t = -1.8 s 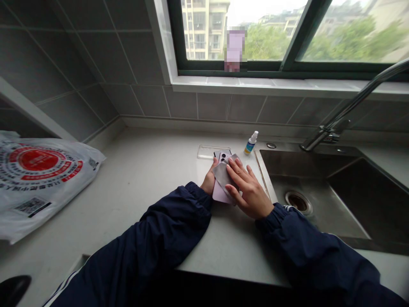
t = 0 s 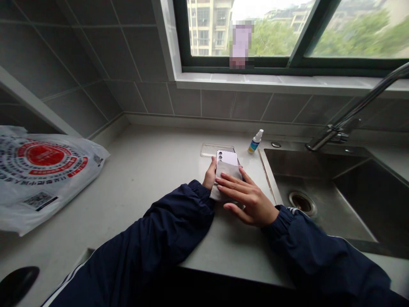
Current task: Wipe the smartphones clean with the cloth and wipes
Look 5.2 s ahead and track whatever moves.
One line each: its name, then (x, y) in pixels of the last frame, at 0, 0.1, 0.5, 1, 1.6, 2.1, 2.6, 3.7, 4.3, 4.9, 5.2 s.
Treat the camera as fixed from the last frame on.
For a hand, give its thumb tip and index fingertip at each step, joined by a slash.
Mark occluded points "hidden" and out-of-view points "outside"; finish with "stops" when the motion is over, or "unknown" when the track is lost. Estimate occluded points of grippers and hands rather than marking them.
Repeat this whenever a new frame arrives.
gray cleaning cloth: (226, 180) (225, 179) (228, 176) (228, 175) (229, 174) stops
right hand: (226, 205)/(215, 187) (228, 197)/(217, 181) (229, 192)/(220, 176) (228, 189)/(223, 170) unknown

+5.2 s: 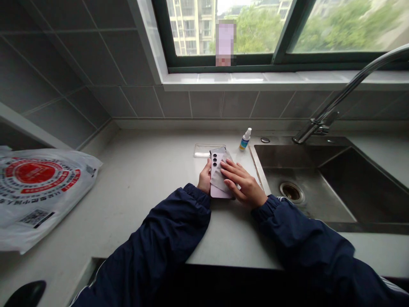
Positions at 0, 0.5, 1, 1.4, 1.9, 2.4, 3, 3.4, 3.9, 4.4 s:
gray cleaning cloth: (223, 173) (223, 174) (223, 174) (224, 170) (223, 174) (222, 180) (222, 174) (217, 183) (218, 179) (222, 173)
left hand: (210, 160)/(227, 160) (210, 160)/(227, 160) (211, 160)/(229, 160) (210, 159)/(227, 157) (205, 159)/(229, 157) (203, 158)/(231, 165) (210, 160)/(229, 157) (201, 157)/(228, 160) (204, 158)/(226, 161) (212, 162)/(230, 159)
right hand: (227, 181)/(218, 170) (219, 193)/(210, 180) (223, 188)/(213, 176) (226, 178)/(221, 162) (224, 183)/(217, 170) (221, 197)/(209, 188) (222, 185)/(219, 162) (218, 201)/(208, 184) (216, 196)/(210, 174) (220, 188)/(220, 162)

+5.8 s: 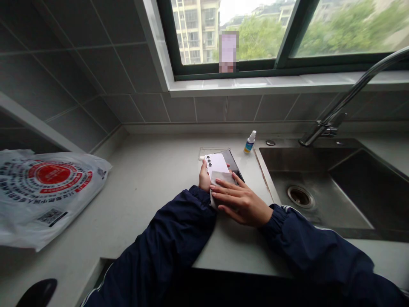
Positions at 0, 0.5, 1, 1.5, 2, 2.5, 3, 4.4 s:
light pink smartphone: (218, 171) (216, 171) (216, 171) (222, 179) (227, 187) (215, 171) (194, 160) (198, 158)
gray cleaning cloth: (222, 185) (223, 180) (222, 181) (227, 177) (227, 175) (226, 179) (229, 194) (229, 196)
left hand: (204, 161)/(229, 164) (205, 161)/(225, 159) (204, 161)/(222, 157) (214, 162)/(231, 160) (221, 164)/(237, 165) (203, 157)/(224, 159) (177, 150)/(200, 153) (204, 157)/(191, 148)
right hand: (222, 206)/(211, 195) (228, 190)/(217, 182) (227, 192)/(217, 180) (224, 192)/(223, 167) (231, 183)/(226, 167) (228, 194)/(220, 191) (230, 189)/(225, 187) (229, 188)/(223, 186)

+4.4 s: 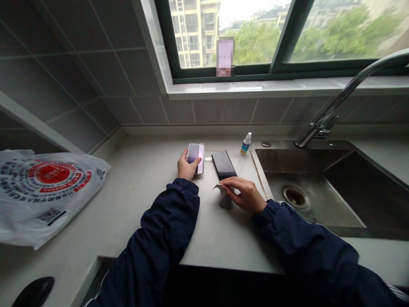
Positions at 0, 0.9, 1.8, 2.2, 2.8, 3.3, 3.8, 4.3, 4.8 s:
gray cleaning cloth: (224, 195) (223, 195) (228, 190) (230, 194) (229, 196) (229, 197) (231, 193) (235, 178) (245, 168)
left hand: (201, 158)/(189, 149) (205, 158)/(194, 149) (207, 159)/(194, 149) (223, 170)/(219, 157) (223, 169)/(212, 158) (226, 170)/(220, 159) (230, 173)/(220, 155) (222, 162)/(222, 161) (216, 158)/(229, 161)
right hand: (224, 188)/(219, 186) (223, 188)/(219, 187) (226, 182)/(224, 183) (230, 178)/(227, 180) (228, 180)/(226, 182) (228, 180)/(226, 181) (230, 178)/(228, 179) (239, 168)/(237, 168) (253, 159)/(249, 161)

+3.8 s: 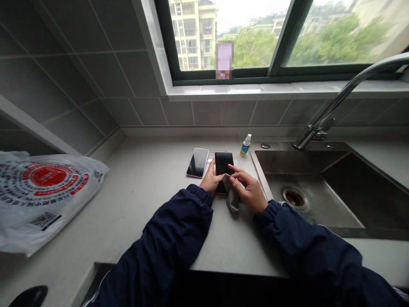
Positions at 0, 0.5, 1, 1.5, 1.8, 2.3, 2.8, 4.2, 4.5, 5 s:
gray cleaning cloth: (232, 195) (236, 180) (245, 169) (245, 164) (244, 167) (242, 172) (244, 172) (229, 172) (225, 178) (231, 169)
black smartphone: (224, 171) (220, 169) (223, 172) (226, 174) (225, 175) (225, 176) (225, 175) (222, 177) (222, 177) (227, 184)
left hand: (231, 175)/(220, 157) (223, 163)/(223, 163) (216, 160)/(229, 163) (217, 161)/(233, 164) (218, 163)/(233, 165) (224, 166)/(234, 170) (225, 166)/(234, 167) (213, 160)/(233, 162) stops
right hand: (231, 180)/(229, 180) (241, 169)/(238, 170) (253, 160)/(249, 162) (247, 163)/(246, 164) (249, 167)/(246, 167) (247, 164)/(244, 170) (243, 164)/(239, 171) (234, 184)/(230, 185) (231, 188)/(224, 188) (226, 187)/(221, 168)

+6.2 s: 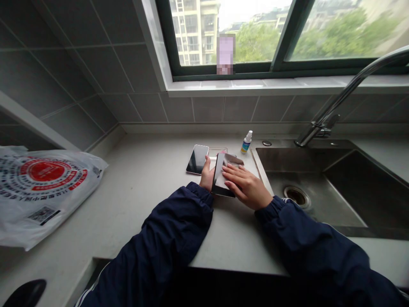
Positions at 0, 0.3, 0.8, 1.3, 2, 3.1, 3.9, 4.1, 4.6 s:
black smartphone: (225, 176) (227, 179) (229, 185) (228, 185) (226, 174) (227, 177) (229, 179) stops
left hand: (208, 157)/(233, 157) (213, 158)/(237, 159) (221, 160)/(241, 161) (216, 159)/(237, 159) (208, 157)/(237, 164) (212, 158)/(239, 159) (217, 157)/(237, 157) stops
right hand: (227, 184)/(219, 174) (232, 175)/(229, 160) (230, 177)/(231, 158) (224, 190)/(217, 171) (225, 199)/(218, 199) (228, 181)/(223, 174) (228, 180)/(223, 165) stops

